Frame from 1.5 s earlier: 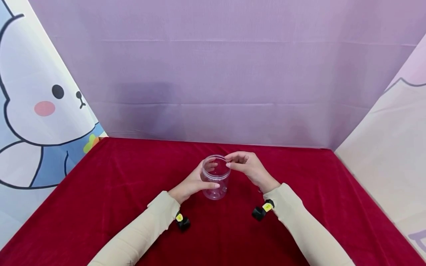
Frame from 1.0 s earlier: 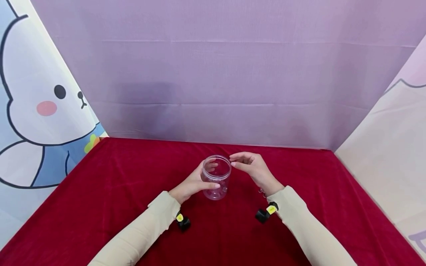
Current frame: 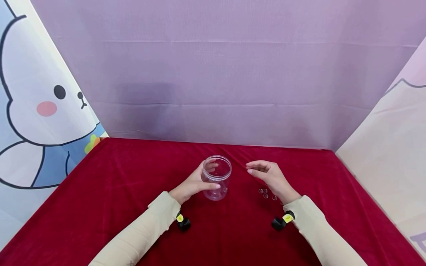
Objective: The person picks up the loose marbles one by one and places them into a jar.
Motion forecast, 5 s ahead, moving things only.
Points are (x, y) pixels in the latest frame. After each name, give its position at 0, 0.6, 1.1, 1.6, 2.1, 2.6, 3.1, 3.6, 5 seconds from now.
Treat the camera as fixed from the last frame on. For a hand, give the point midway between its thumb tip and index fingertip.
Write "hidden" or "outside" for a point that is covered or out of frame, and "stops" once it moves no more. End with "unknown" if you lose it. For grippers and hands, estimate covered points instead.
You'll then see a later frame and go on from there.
right hand: (246, 169) (258, 171) (264, 173) (265, 175) (266, 178) (265, 181) stops

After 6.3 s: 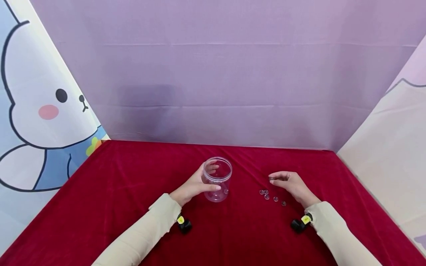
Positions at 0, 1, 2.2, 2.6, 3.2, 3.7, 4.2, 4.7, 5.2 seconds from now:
clear glass marble: (271, 179) (264, 172) (252, 165) (248, 161) (242, 159) (234, 159) (229, 160) stops
right hand: (269, 180) (262, 173) (249, 165) (246, 162) (239, 160) (231, 159) (227, 161) stops

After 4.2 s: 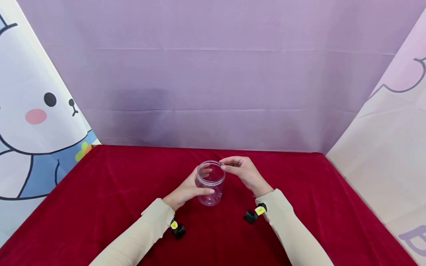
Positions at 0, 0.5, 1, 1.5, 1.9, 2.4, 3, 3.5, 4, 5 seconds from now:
right hand: (220, 165) (219, 166) (219, 166) (219, 167) (220, 166) (222, 166) (227, 167) (232, 168) (237, 171) (247, 174)

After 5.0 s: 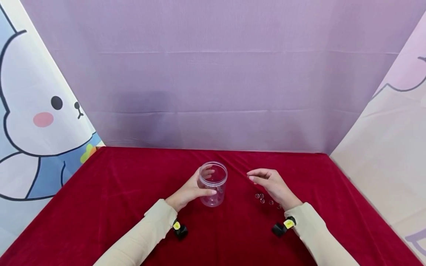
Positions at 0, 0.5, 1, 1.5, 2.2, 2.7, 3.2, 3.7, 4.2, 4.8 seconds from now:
right hand: (248, 177) (252, 180) (257, 182) (265, 185) (272, 192) (278, 201) (279, 204) stops

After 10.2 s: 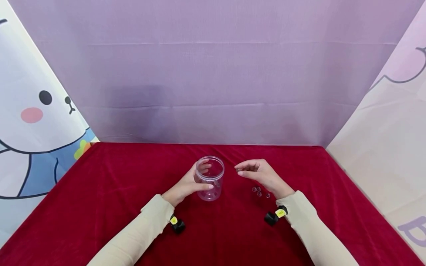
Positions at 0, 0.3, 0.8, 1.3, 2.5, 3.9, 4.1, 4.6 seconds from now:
clear glass marble: (238, 170) (236, 171) (231, 169) (226, 166) (219, 163) (218, 162) hidden hidden
right hand: (236, 171) (234, 172) (229, 169) (223, 167) (216, 164) stops

